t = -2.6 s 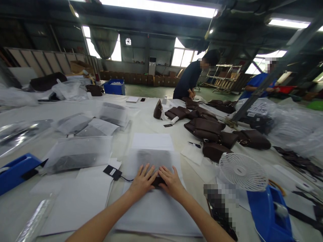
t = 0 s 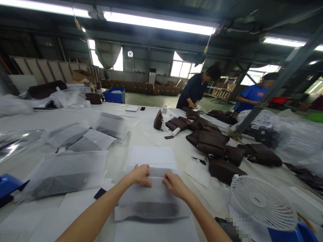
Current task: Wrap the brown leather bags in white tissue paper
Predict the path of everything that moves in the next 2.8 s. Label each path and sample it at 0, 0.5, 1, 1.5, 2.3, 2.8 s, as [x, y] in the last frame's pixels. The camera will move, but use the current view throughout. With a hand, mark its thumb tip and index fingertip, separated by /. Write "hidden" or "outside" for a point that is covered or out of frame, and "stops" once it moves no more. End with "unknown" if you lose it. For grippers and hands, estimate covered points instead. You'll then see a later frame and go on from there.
left hand: [151, 186]/[147, 179] [150, 177]/[146, 176] [154, 191]/[155, 181] [150, 206]/[154, 187] [147, 205]/[150, 188] [148, 205]/[150, 188]
right hand: [165, 179]/[165, 182] [174, 175]/[170, 176] [155, 192]/[154, 182] [171, 196]/[170, 186] outside outside

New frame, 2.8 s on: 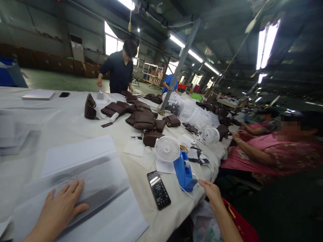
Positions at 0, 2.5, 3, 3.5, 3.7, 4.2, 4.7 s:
large white tissue paper sheet: [81, 191] [84, 187] [84, 184] [87, 184] [86, 183] [82, 187] [83, 185]
left hand: [81, 200]/[82, 181] [80, 200]/[86, 178] [93, 194]/[85, 171] [93, 198]/[86, 173] [93, 198]/[84, 174] [93, 196]/[84, 174] [89, 195]/[81, 174]
right hand: [197, 180]/[197, 182] [195, 167]/[197, 175] unknown

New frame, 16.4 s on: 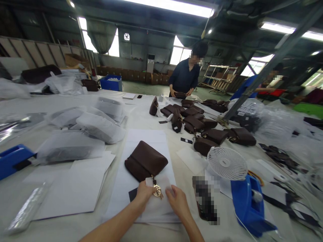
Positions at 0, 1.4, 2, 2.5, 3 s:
small white tissue sheet: [160, 195] [141, 195] [138, 194] [147, 185] [145, 187]
left hand: [157, 189]/[156, 183] [147, 186]/[148, 183] [142, 180]/[144, 187] [142, 188]/[145, 186] [136, 198]/[144, 183]
right hand: [167, 187]/[166, 190] [148, 179]/[149, 187] [149, 180]/[149, 186] [145, 183]/[146, 187] [144, 181]/[148, 186]

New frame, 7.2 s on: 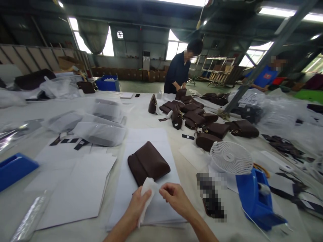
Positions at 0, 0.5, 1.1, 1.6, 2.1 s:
small white tissue sheet: [147, 196] [144, 198] [141, 200] [138, 198] [142, 191]
left hand: [152, 188]/[151, 188] [149, 185]/[150, 188] [147, 180]/[148, 191] [147, 183]/[147, 192] [147, 176]/[146, 185]
right hand: [160, 189]/[161, 195] [151, 187]/[153, 192] [149, 185]/[153, 183] [149, 181]/[153, 185] [154, 181]/[154, 192]

